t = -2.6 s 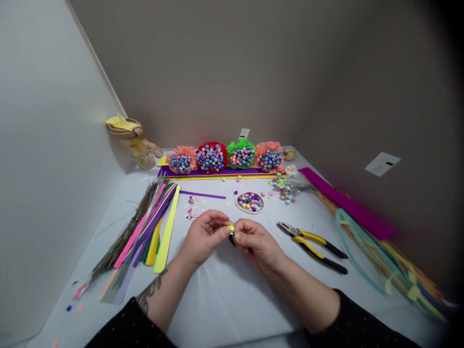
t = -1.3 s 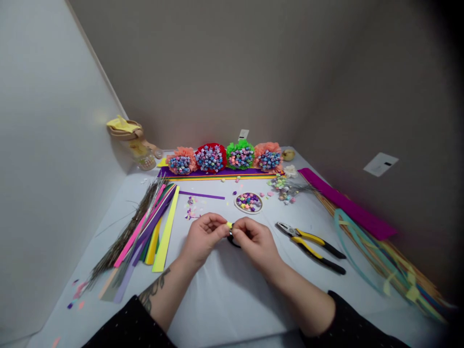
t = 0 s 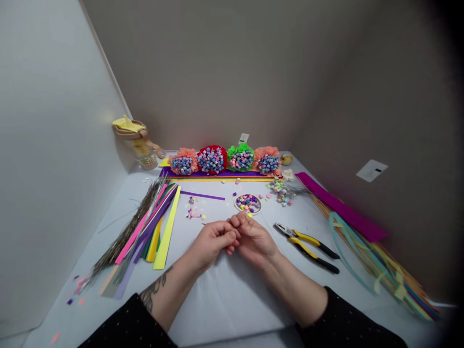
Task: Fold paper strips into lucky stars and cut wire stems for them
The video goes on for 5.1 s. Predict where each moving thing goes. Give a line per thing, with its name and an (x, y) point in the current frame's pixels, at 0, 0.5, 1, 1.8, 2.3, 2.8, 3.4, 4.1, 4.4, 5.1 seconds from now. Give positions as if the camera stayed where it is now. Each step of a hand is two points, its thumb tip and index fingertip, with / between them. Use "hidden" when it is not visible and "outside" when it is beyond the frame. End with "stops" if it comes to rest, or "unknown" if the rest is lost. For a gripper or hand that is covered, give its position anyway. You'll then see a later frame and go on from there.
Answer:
yellow paper star on a wire stem: (249, 216) (250, 218) (254, 216) (283, 178) hidden hidden hidden hidden hidden hidden
small bunch of thin wires: hidden hidden hidden hidden hidden (148, 199) (151, 197) (188, 208) (200, 223) (154, 213)
thin wire stem: hidden hidden hidden hidden hidden hidden hidden hidden (232, 218) (251, 185)
left hand: (240, 236)/(236, 240) (241, 239)/(236, 242) (242, 240)/(239, 244) (236, 240)/(241, 238) (239, 245)/(243, 242) (148, 212)/(150, 214) (154, 209)/(151, 212) (186, 210)/(186, 208) (208, 223)/(209, 223) (166, 212)/(174, 202)
right hand: (243, 226)/(243, 225) (243, 225)/(243, 226) (243, 230)/(243, 229) (295, 180)/(289, 181) (310, 186)/(301, 188) (233, 231)/(230, 233) (239, 239)/(240, 232) (254, 213)/(249, 206) (254, 209)/(249, 210) (295, 187)/(287, 188)

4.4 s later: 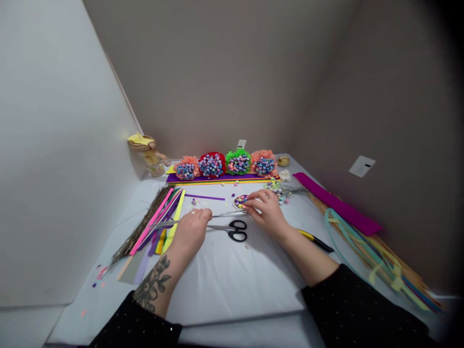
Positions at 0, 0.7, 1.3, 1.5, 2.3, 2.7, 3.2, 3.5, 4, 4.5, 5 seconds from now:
yellow and black pliers: (303, 235) (303, 235) (303, 235) (303, 235) (260, 249) (225, 236) (216, 230) (216, 233) (221, 230) (233, 222) (230, 231)
small bunch of thin wires: (199, 218) (161, 210) (144, 221) stops
thin wire stem: (228, 215) (246, 185) (229, 207) (225, 209) (207, 217) (202, 220) (204, 219) (203, 219) (207, 219) (210, 219) (213, 220)
left hand: (207, 220)/(208, 220) (171, 210)/(178, 202) (206, 216)/(212, 209) (207, 218)/(213, 215) (200, 215)/(199, 214) (197, 224)/(198, 223) (199, 223)/(202, 224) (200, 224)/(202, 223) (204, 225)/(206, 220) (116, 220)/(118, 208) (209, 228)/(213, 222)
right hand: (247, 206)/(244, 207) (284, 184)/(278, 186) (257, 204)/(253, 210) (282, 207)/(279, 196) (258, 267)/(245, 249) (227, 264)/(212, 240) (212, 248)/(213, 248) (211, 249)/(214, 251) (216, 243)/(217, 247) (228, 234)/(227, 235) (225, 240)/(225, 244)

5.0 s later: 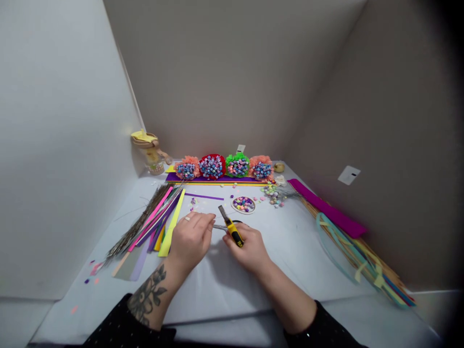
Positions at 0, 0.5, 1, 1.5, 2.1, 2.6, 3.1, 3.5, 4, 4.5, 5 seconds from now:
yellow and black pliers: (231, 228) (229, 229) (231, 231) (232, 228) (215, 288) (297, 229) (242, 216) (240, 218) (240, 221) (239, 221) (245, 232)
thin wire stem: (216, 216) (215, 218) (216, 218) (201, 219) (194, 243) (213, 221) (213, 215) (215, 214) (213, 211) (214, 212) (219, 219)
left hand: (212, 224)/(217, 218) (211, 223)/(214, 222) (210, 223)/(214, 224) (203, 211)/(203, 217) (202, 210)/(196, 212) (209, 225)/(211, 228) (207, 217)/(212, 221) (210, 218)/(214, 218) (209, 218)/(213, 216) (210, 219)/(214, 217) (213, 219)/(216, 223)
right hand: (226, 236)/(226, 241) (226, 236)/(225, 237) (224, 242)/(229, 253) (225, 245)/(227, 251) (227, 321)/(220, 315) (290, 238)/(294, 240) (239, 227)/(239, 229) (241, 230)/(237, 235) (241, 232)/(236, 236) (241, 233)/(237, 238) (259, 234)/(252, 253)

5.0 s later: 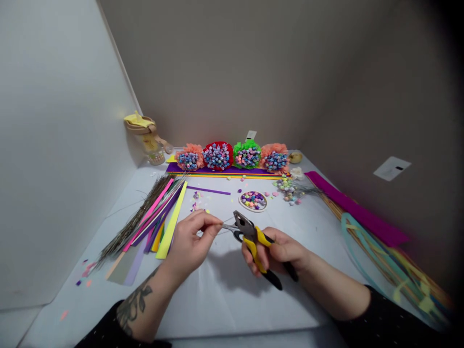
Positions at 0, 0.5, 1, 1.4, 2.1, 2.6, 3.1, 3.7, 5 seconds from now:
yellow and black pliers: (257, 242) (257, 223) (255, 223) (255, 224) (253, 229) (255, 233) (261, 221) (260, 218) (255, 224)
right hand: (276, 249)/(264, 269) (250, 233)/(246, 222) (248, 233)/(246, 221) (248, 232)/(245, 223) (247, 238)/(241, 230) (249, 250)/(245, 248) (255, 239)/(243, 227) (255, 232)/(247, 226) (249, 236)/(244, 230)

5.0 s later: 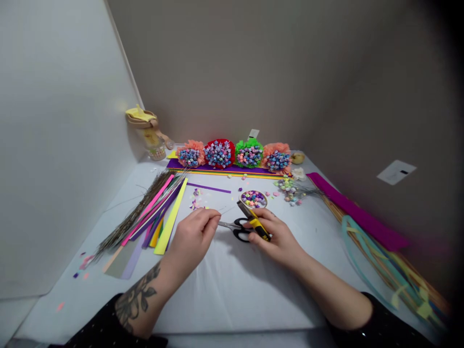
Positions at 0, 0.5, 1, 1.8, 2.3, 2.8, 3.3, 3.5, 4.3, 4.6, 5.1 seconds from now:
yellow and black pliers: (254, 222) (253, 224) (253, 224) (254, 221) (255, 223) (256, 228) (256, 230) (257, 236) (258, 236) (257, 239) (255, 240)
thin wire stem: (221, 214) (220, 214) (221, 214) (220, 214) (223, 218) (227, 229) (227, 232) (225, 233) (228, 243) (230, 248) (231, 249)
left hand: (216, 220)/(220, 219) (215, 220)/(220, 221) (216, 221)/(221, 221) (214, 222)/(218, 218) (220, 221)/(221, 226) (227, 230)/(222, 237) (226, 237)/(221, 241) (223, 238)/(220, 242) (224, 249)/(222, 254) (225, 254)/(222, 261) (227, 257)/(223, 262)
right hand: (249, 234)/(243, 228) (247, 236)/(244, 233) (247, 235)/(246, 237) (247, 236)/(245, 226) (248, 237)/(244, 226) (248, 241)/(246, 227) (249, 248)/(246, 235) (252, 252)/(250, 242) (253, 259)/(247, 242) (256, 265)/(250, 247) (254, 266)/(246, 244)

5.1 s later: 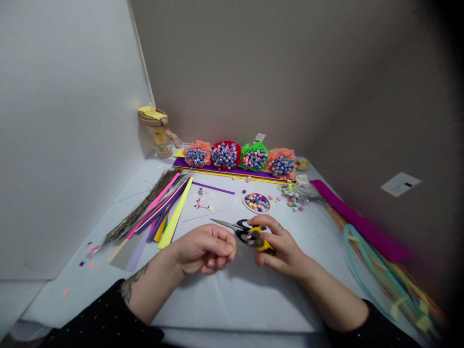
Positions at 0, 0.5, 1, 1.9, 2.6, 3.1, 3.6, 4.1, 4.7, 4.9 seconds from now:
yellow and black pliers: (260, 240) (259, 241) (261, 242) (306, 264) (262, 259) (261, 255) (262, 253) (305, 244) (338, 260) (338, 260)
thin wire stem: (237, 246) (237, 246) (237, 247) (238, 231) (234, 234) (234, 234) (234, 236) (228, 222) (245, 241) (232, 225)
left hand: (233, 254)/(229, 259) (231, 254)/(229, 259) (232, 254)/(227, 259) (231, 233)/(233, 241) (228, 242)/(233, 242) (229, 242)/(232, 242) (230, 241)/(234, 245) (225, 226)/(228, 226) (240, 247)/(243, 251) (228, 230)/(231, 233)
right hand: (259, 265)/(250, 244) (257, 266)/(253, 248) (259, 268)/(246, 244) (295, 269)/(292, 268) (251, 265)/(250, 257) (252, 261)/(252, 256) (252, 258)/(254, 255) (295, 252)/(301, 252) (250, 249)/(245, 250) (270, 228)/(265, 230)

